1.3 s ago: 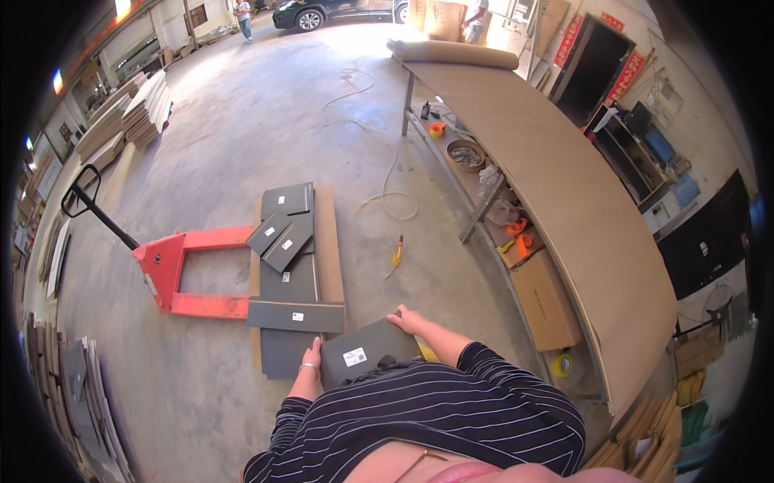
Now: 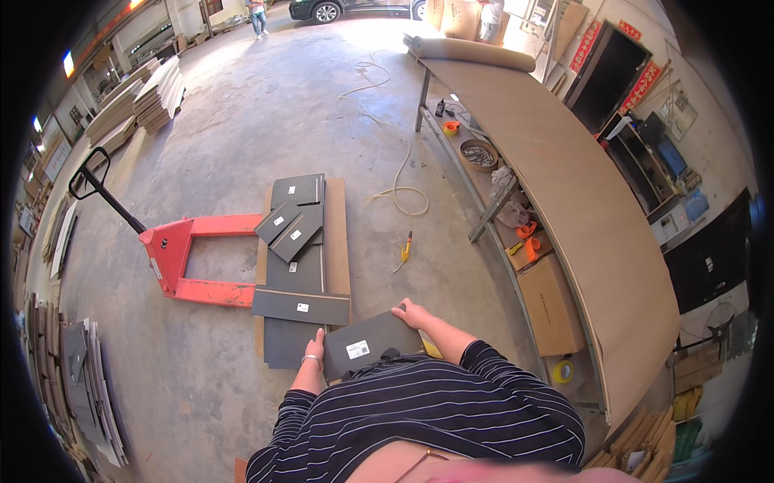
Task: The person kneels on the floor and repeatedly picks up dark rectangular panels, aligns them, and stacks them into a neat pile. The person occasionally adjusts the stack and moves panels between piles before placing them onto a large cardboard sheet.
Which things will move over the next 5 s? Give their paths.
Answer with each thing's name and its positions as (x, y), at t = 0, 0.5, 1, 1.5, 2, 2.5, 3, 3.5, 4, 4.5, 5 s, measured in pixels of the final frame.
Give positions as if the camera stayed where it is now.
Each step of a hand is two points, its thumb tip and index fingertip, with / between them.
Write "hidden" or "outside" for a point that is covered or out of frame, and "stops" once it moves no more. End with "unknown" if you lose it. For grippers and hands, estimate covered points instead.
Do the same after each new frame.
stack of dark rectangular panels: (369, 344) (374, 341) (385, 324) (410, 264) (408, 207) (411, 121) (474, 63) (486, 78) (494, 84) (504, 61) (500, 71)
left hand: (320, 328)/(313, 341) (326, 328)/(321, 342) (336, 308)/(326, 324) (369, 242)/(360, 258) (376, 185)/(367, 202) (368, 132)/(379, 138) (378, 169)/(375, 175) (397, 140)/(395, 145) (387, 104)/(386, 108) (363, 110)/(363, 114) (334, 107)/(333, 110)
right hand: (391, 310)/(401, 306) (399, 312)/(408, 312) (418, 313)/(419, 321) (440, 259)/(440, 272) (437, 202)/(437, 213) (437, 103)/(440, 102) (477, 64)/(482, 58) (495, 78)/(500, 72) (505, 80)/(514, 79) (511, 54)/(522, 53) (507, 66)/(515, 66)

